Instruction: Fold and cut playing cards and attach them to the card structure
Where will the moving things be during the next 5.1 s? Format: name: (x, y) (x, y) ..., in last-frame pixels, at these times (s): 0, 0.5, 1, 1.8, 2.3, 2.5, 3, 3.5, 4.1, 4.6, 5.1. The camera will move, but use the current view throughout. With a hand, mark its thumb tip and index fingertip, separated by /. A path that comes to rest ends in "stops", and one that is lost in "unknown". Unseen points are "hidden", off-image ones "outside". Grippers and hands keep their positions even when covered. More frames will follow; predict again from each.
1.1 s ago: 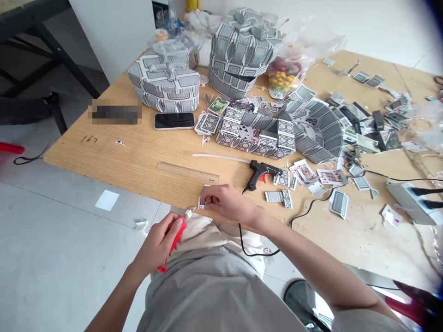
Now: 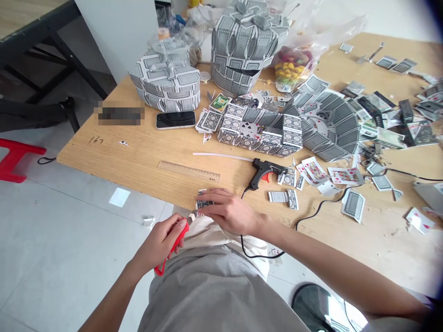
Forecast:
red utility knife: (177, 241) (179, 243) (182, 249) (176, 243) (176, 242) (175, 245) (177, 244) (176, 248) stops
red diamond playing card: (204, 201) (202, 202) (201, 202) (194, 200) stops
right hand: (206, 213)/(197, 215) (205, 213)/(196, 214) (204, 213)/(196, 213) (199, 211)/(187, 207) (203, 212)/(191, 212) (203, 212)/(191, 212) (202, 212)/(191, 212) (204, 212)/(190, 213) (203, 213)/(191, 214) (203, 213)/(190, 213) (202, 215)/(189, 204)

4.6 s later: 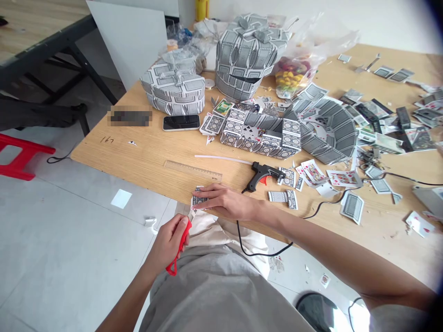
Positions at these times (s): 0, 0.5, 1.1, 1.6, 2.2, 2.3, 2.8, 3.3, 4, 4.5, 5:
right hand: (206, 210)/(193, 209) (205, 211)/(193, 200) (202, 207)/(195, 204) (201, 207)/(198, 207) (202, 207)/(201, 210) (201, 208)/(204, 212) stops

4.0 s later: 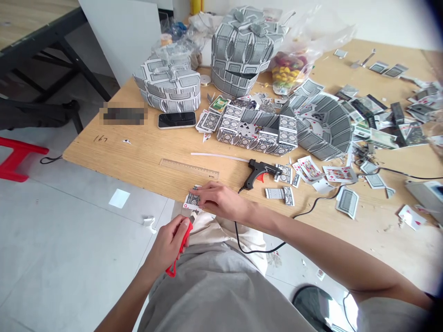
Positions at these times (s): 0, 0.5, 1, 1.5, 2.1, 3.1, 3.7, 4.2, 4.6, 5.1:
red utility knife: (183, 243) (186, 240) (186, 241) (185, 248) (164, 210) (155, 189) (168, 173) (173, 146) stops
red diamond playing card: (193, 198) (194, 197) (194, 198) (194, 198) (197, 197) (198, 199) (220, 197) (241, 197) (261, 187) (376, 131)
thin white card strip: hidden hidden hidden hidden (183, 201) (171, 178) (171, 177) (172, 177) hidden hidden
left hand: (191, 218)/(189, 234) (192, 217)/(191, 232) (194, 216)/(191, 232) (192, 224)/(188, 241) (177, 202)/(170, 211) (167, 186)/(153, 195) (176, 175)/(167, 180) (180, 146)/(177, 140) (213, 145)/(210, 145) (414, 121)/(372, 137)
right hand: (200, 204)/(202, 212) (201, 203)/(201, 209) (202, 202)/(203, 210) (202, 202)/(203, 210) (200, 206)/(200, 209) (197, 219)/(195, 200) (220, 193)/(216, 182) (246, 190)/(248, 188) (271, 182)/(273, 182) (379, 140)/(396, 143)

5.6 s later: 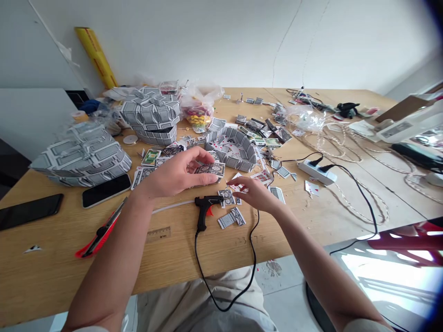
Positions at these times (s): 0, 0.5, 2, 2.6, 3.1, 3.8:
red diamond playing card: (210, 170) (205, 165) (183, 137) (185, 137) (189, 139) (191, 144)
folded patterned card piece: (226, 196) (231, 194) (212, 142) (209, 138) stops
left hand: (219, 179)/(214, 164) (218, 173)/(213, 156) (199, 150)/(181, 118) (198, 152)/(183, 120) (200, 155)/(189, 121) (199, 161)/(201, 125)
right hand: (233, 192)/(226, 186) (234, 201)/(227, 186) (215, 135)/(217, 126) (212, 132)/(213, 121) (213, 134)/(216, 120) (212, 138)/(213, 122)

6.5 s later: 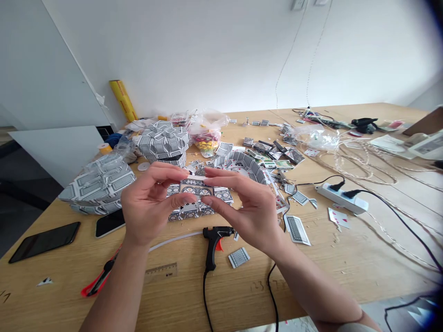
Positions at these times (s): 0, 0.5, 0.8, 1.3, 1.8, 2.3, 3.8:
red diamond playing card: (195, 184) (199, 180) (199, 180) (201, 189) (196, 197) (196, 201) (194, 203)
folded patterned card piece: (202, 186) (206, 183) (206, 182) (207, 189) (202, 197) (202, 202) (200, 203)
left hand: (200, 196)/(186, 179) (199, 191)/(193, 180) (199, 192)/(194, 180) (205, 195)/(202, 187) (191, 205)/(192, 196) (190, 209)/(190, 201) (191, 211)/(192, 203)
right hand: (204, 203)/(202, 183) (214, 195)/(208, 185) (210, 196)/(207, 184) (209, 191)/(208, 185) (206, 202)/(201, 189) (207, 202)/(202, 195) (201, 204)/(196, 203)

